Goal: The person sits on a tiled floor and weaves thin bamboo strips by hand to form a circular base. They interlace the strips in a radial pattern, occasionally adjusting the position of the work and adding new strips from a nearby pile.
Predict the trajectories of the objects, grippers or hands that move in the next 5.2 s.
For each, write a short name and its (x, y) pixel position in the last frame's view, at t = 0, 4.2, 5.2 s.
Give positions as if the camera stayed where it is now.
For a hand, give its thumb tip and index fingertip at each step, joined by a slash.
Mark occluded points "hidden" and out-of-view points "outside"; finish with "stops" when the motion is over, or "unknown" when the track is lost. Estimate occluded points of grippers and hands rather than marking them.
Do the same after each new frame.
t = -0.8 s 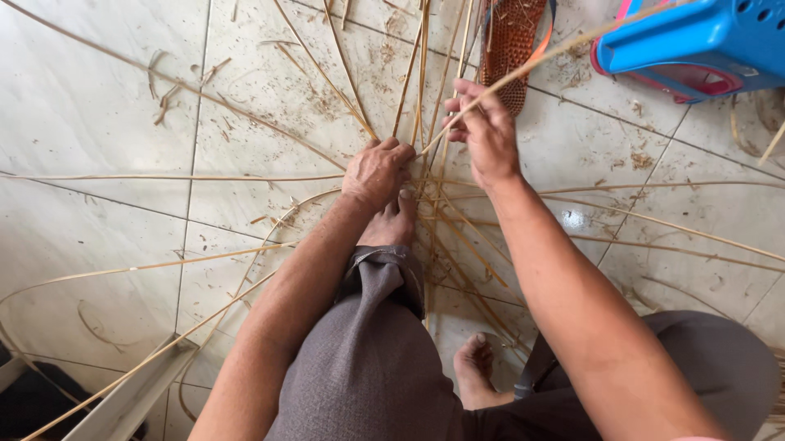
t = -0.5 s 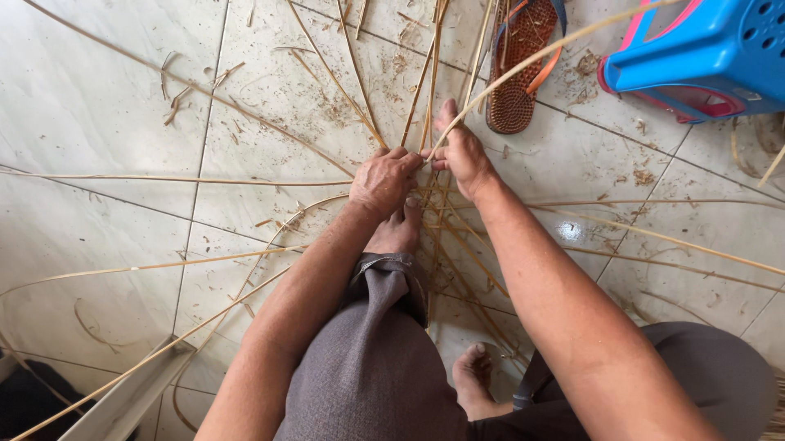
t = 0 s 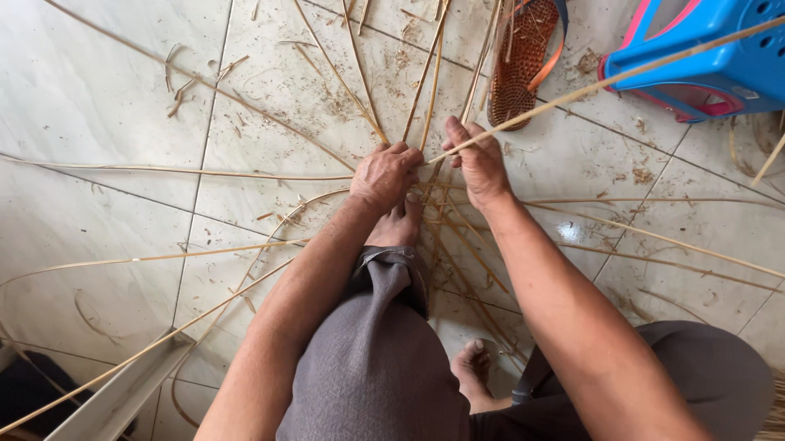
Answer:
long bamboo weaving strip: (589, 88) (590, 113) (584, 104)
left hand: (417, 182)/(416, 165) (417, 180)/(436, 155) (421, 182)/(419, 170)
right hand: (451, 117)/(445, 140) (479, 97)/(478, 95) (443, 167)/(434, 154)

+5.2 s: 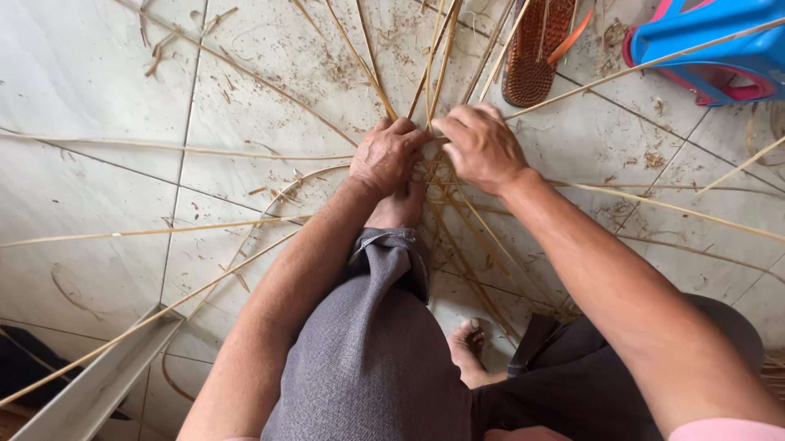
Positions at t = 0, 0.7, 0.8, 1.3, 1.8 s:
long bamboo weaving strip: (607, 78) (602, 77) (624, 72) (622, 114) (613, 115)
right hand: (448, 142)/(439, 127) (453, 186)/(447, 178) (455, 185)/(452, 181) (460, 148)/(447, 155) (463, 148)/(438, 149)

